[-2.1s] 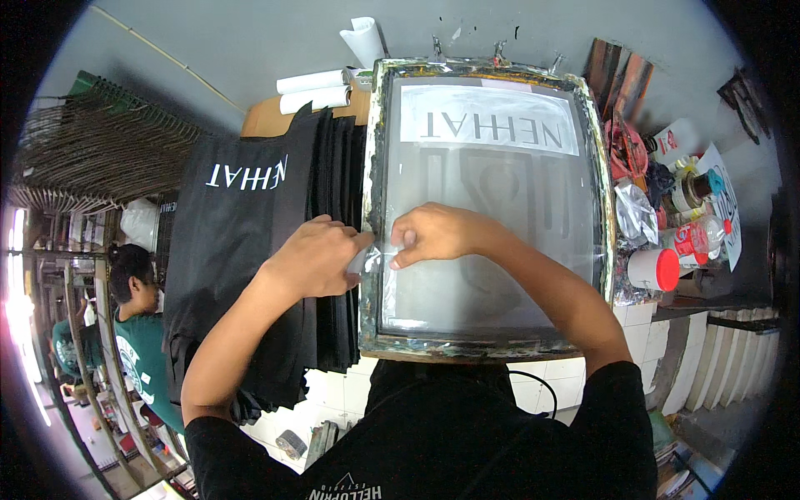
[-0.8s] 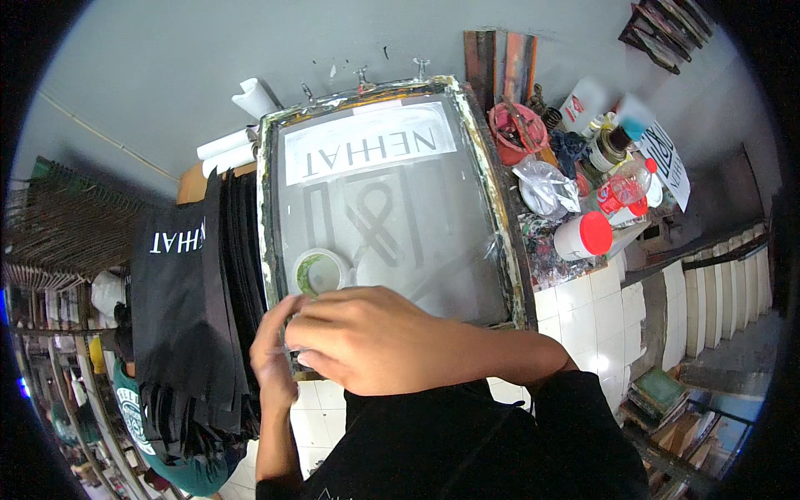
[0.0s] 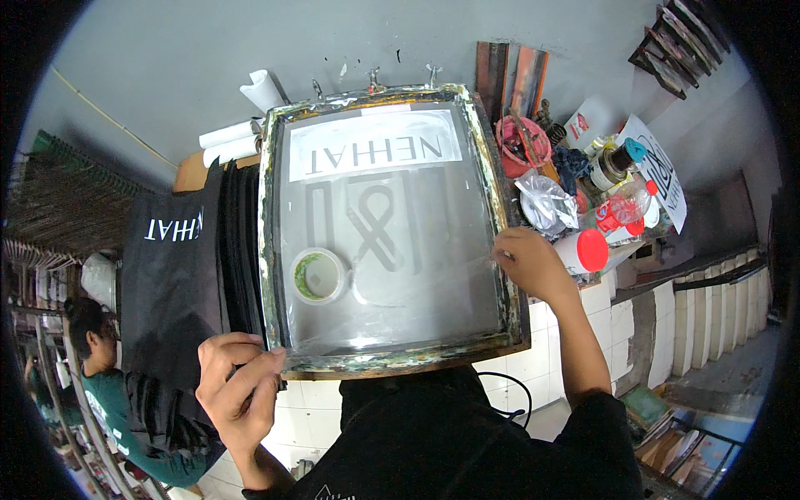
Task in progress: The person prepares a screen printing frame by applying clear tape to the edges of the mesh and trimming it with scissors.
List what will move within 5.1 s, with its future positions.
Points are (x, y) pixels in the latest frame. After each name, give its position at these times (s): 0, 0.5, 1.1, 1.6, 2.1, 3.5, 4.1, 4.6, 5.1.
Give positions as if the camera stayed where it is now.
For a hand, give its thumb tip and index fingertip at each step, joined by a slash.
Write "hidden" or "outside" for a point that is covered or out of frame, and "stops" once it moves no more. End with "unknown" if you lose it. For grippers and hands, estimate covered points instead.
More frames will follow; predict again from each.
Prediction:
strip of clear tape: (390, 304) (344, 257) (364, 109) (368, 103) (368, 105) (368, 113) (370, 112) (364, 111) (361, 113)
left hand: (275, 373)/(272, 359) (204, 290)/(203, 268) (273, 135)/(269, 136) (284, 124)/(282, 127) (286, 129)/(281, 130) (286, 132)/(282, 130) (286, 135)/(283, 133) (283, 128)/(278, 134) (279, 135)/(272, 142)
right hand: (504, 262)/(497, 251) (499, 238)/(491, 231) (474, 106)/(473, 107) (466, 99)/(470, 99) (465, 99)/(470, 99) (459, 107)/(464, 106) stops

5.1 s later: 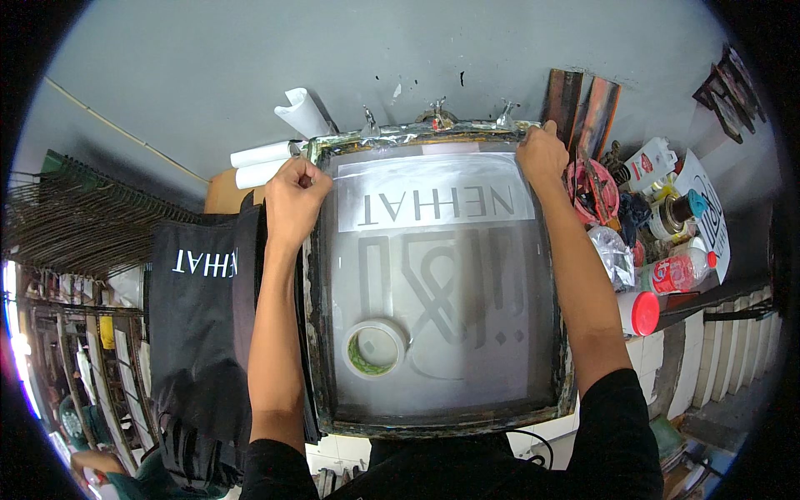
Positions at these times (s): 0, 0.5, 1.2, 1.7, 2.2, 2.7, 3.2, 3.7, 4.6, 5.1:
left hand: (325, 176)/(316, 183) (329, 159)/(319, 163) (331, 162)/(325, 161) (328, 162)/(326, 160) (329, 160)/(322, 158) (333, 160)/(327, 159) (390, 156)/(395, 151) (343, 168)/(339, 170) (337, 155)/(324, 144) (321, 156)/(323, 142)
right hand: (526, 146)/(533, 140) (528, 146)/(532, 140) (528, 145)/(533, 140) (529, 145)/(532, 140) (528, 143)/(536, 133) (529, 144)/(536, 131) (425, 165)/(420, 158) (525, 155)/(528, 156) (451, 161)/(453, 153) (550, 136)/(553, 121)

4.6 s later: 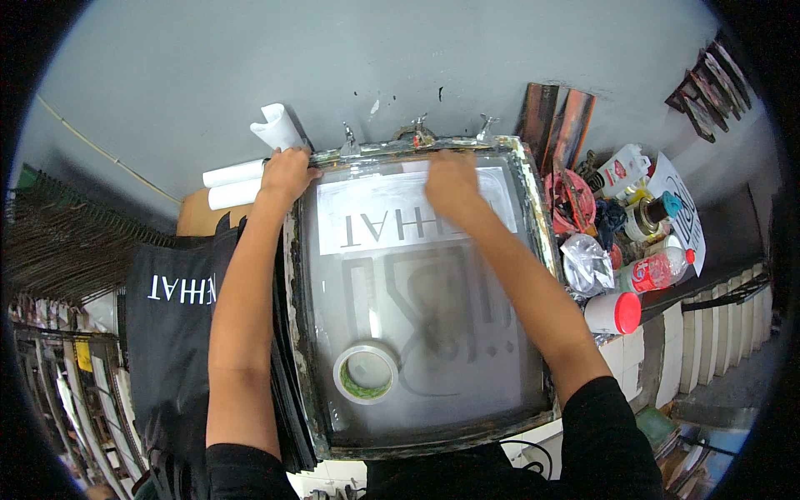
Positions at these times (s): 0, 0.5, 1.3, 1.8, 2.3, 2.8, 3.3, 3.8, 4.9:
roll of clear tape with green core: (365, 372) (365, 372) (365, 372) (365, 372) (365, 372) (363, 360) (429, 407) (450, 397) (350, 405)
strip of clear tape: hidden hidden hidden hidden hidden hidden (470, 385) (512, 361) (463, 366)
left hand: (318, 172)/(305, 160) (302, 173)/(304, 158) (312, 196)/(319, 181) (315, 186)/(309, 180) (302, 222)/(303, 207) (359, 397)/(367, 385) (434, 441)/(441, 434) (452, 399)/(445, 395) (352, 412)/(347, 402)
right hand: (434, 177)/(435, 169) (533, 150)/(536, 136) (484, 144)/(480, 136) (459, 175)/(461, 170) (531, 184)/(534, 169) (511, 341)/(510, 317) (479, 410)/(473, 391) (555, 339)/(555, 341) (558, 339)/(554, 334)

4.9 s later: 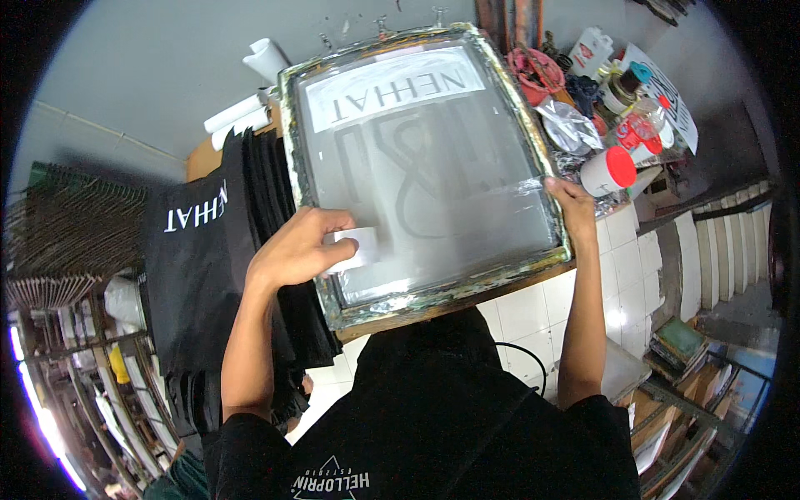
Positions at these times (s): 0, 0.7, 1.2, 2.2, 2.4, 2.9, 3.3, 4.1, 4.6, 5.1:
roll of clear tape with green core: (350, 249) (340, 271) (354, 265) (367, 261) (372, 260) (369, 259) (362, 254) (347, 275) (349, 275) (360, 275)
strip of clear tape: (460, 215) (456, 222) (452, 229) (466, 234) (469, 233) (468, 233) (466, 226) (466, 226) (466, 226) (470, 217)
paint-stained scissors: hidden (526, 69) (573, 55) (401, 267) (399, 264) (397, 263) (512, 209) (563, 58) (554, 75) (536, 73)
left hand: (351, 250)/(348, 249) (347, 274)/(340, 262) (365, 292)/(358, 244) (371, 275)/(359, 244) (376, 272)/(360, 241) (375, 273)/(361, 237) (370, 272)/(359, 234) (365, 298)/(351, 247) (362, 296)/(354, 246) (365, 302)/(373, 254)
right hand: (548, 181)/(546, 184) (524, 67)/(538, 66) (569, 66)/(567, 72) (402, 300)/(412, 269) (401, 296)/(411, 267) (402, 305)/(413, 273) (518, 241)/(523, 220) (552, 57)/(557, 57) (565, 65)/(580, 60) (418, 259)/(417, 248)

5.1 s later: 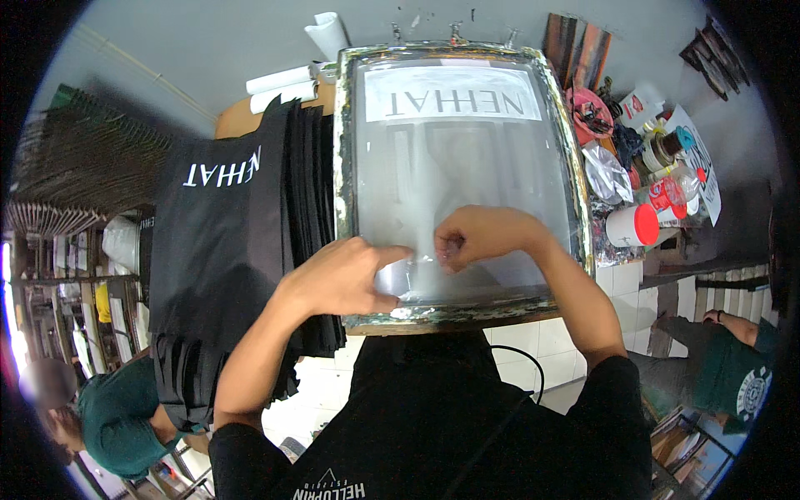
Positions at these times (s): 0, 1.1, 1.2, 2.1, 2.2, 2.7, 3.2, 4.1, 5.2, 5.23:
roll of clear tape with green core: (390, 276) (244, 252) stops
strip of clear tape: (506, 244) (539, 259) (544, 263) (507, 212) (502, 170) (450, 73) (448, 53) stops
left hand: (392, 305)/(409, 259) (467, 315)/(462, 284) (465, 309)/(463, 306) (399, 231)/(401, 215) (388, 189)/(387, 173) (365, 88)/(360, 87) (371, 67)/(364, 72) (370, 65)/(363, 68) (381, 67)/(357, 55) (380, 67)/(358, 55)
right hand: (448, 273)/(449, 261) (488, 302)/(483, 291) (494, 304)/(481, 290) (601, 207)/(607, 200) (592, 174)/(596, 167) (529, 76)/(530, 71) (520, 63)/(524, 63) (515, 61)/(524, 66) (430, 63)/(430, 16) (441, 63)/(442, 16)

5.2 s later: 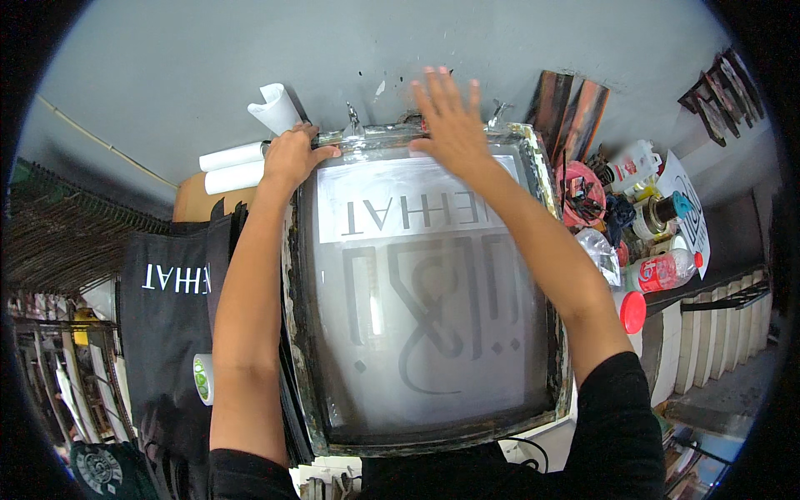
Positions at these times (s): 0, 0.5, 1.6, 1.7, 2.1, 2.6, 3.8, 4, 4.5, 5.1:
left hand: (338, 154)/(313, 135) (324, 155)/(314, 128) (312, 124)/(310, 121) (299, 123)/(297, 113) (267, 271)/(269, 240) (337, 423)/(332, 396) (287, 462)/(291, 444) (288, 459)/(291, 440) (287, 454)/(290, 434) (288, 450)/(291, 430)
right hand: (410, 145)/(412, 85) (515, 140)/(531, 83) (529, 116)/(536, 111) (550, 115)/(551, 116) (605, 183)/(597, 192) (596, 318)/(589, 330) (444, 241)/(458, 202) (442, 245)/(456, 204) stops

